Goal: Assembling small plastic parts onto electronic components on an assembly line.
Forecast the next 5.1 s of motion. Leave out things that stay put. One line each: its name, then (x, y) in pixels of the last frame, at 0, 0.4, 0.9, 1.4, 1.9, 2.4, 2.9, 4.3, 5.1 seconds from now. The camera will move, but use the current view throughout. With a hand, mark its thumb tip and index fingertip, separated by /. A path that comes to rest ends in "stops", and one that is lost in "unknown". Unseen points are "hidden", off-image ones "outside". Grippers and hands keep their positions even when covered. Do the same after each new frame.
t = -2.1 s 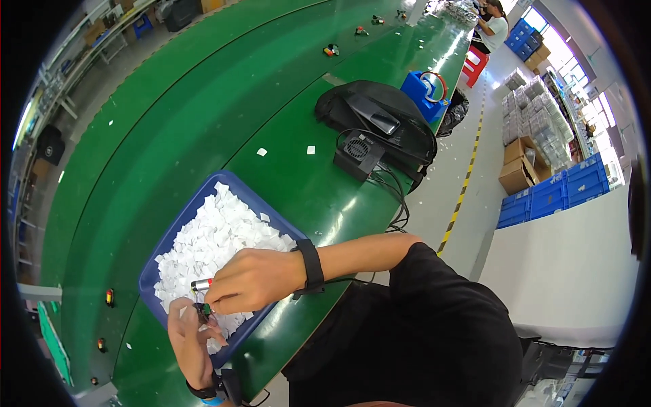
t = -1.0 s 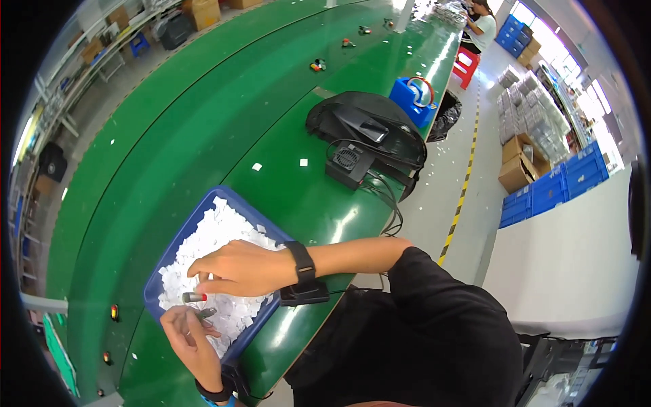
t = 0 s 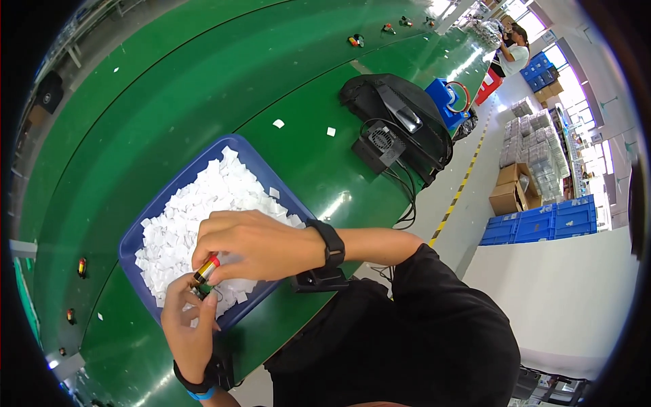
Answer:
cylindrical battery with wired circuit board: (204, 276) (209, 285) (215, 275) (208, 276) (209, 282) (209, 283) (209, 279) (216, 283) (219, 299)
left hand: (207, 295)/(197, 280) (207, 293)/(201, 269) (194, 284)/(194, 263) (198, 288)/(191, 273) (195, 291)/(196, 282) (198, 293)/(194, 282) (209, 294)/(195, 288) (204, 293)/(209, 285) (196, 299)/(219, 300)
right hand: (216, 285)/(208, 267) (233, 293)/(213, 283) (229, 280)/(213, 267) (226, 279)/(208, 260) (228, 283)/(217, 272) (227, 280)/(217, 270) (223, 277)/(213, 270) (223, 279)/(207, 266) (230, 291)/(208, 284)

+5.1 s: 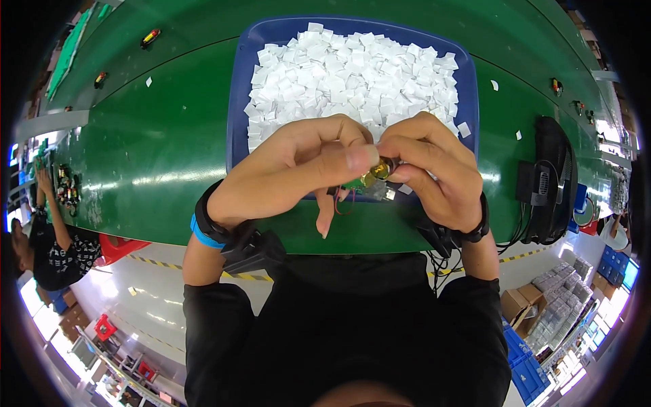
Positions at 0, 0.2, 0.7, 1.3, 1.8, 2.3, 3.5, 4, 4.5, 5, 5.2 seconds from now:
cylindrical battery with wired circuit board: (377, 174) (384, 162) (384, 157) (378, 157) (374, 180) (374, 176) (380, 144) (386, 155) (385, 178) (380, 164) (377, 166)
left hand: (365, 152)/(368, 173) (374, 156)/(371, 136) (349, 148)/(361, 131) (351, 162)/(363, 147) (367, 156)/(372, 135) (366, 180)/(377, 147) (359, 158)/(364, 128) (362, 163)/(375, 130) (369, 177)/(383, 139) (359, 168)/(375, 133) (364, 169)/(374, 138)
right hand: (388, 176)/(379, 147) (394, 164)/(385, 135) (393, 154)/(386, 130) (391, 156)/(382, 131) (391, 171)/(381, 151) (388, 175)/(389, 117) (390, 159)/(400, 142) (409, 152)/(403, 128) (399, 155)/(383, 160) (397, 147)/(389, 152) (397, 151)/(389, 154)

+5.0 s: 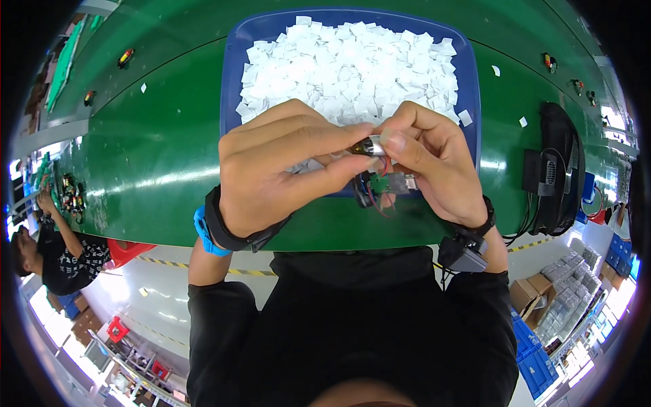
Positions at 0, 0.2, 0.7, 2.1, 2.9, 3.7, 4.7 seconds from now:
cylindrical battery with wired circuit board: (372, 158) (369, 160) (365, 171) (372, 159) (374, 148) (362, 134) (364, 119)
left hand: (352, 163)/(365, 126) (357, 163)/(364, 131) (357, 152)/(360, 144) (342, 139)/(346, 118) (353, 167)/(340, 125) (342, 143)/(360, 115) (358, 145)/(360, 104)
right hand: (389, 139)/(381, 145) (388, 144)/(382, 147) (386, 151)/(366, 139) (375, 175)/(372, 145) (388, 164)/(402, 147) (385, 142)/(392, 135) (404, 151)/(424, 124)

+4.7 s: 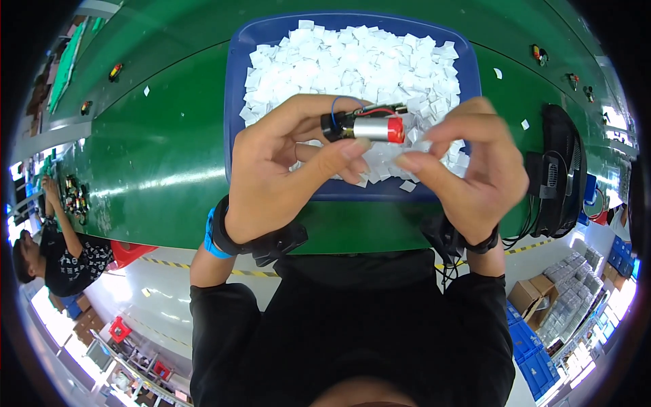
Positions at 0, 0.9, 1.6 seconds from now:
cylindrical battery with wired circuit board: (366, 125) (374, 136) (364, 154)
left hand: (360, 152)/(362, 110) (362, 157)/(367, 125) (373, 160)/(368, 149)
right hand: (406, 156)/(426, 131) (389, 160)/(397, 137) (377, 179)/(374, 148)

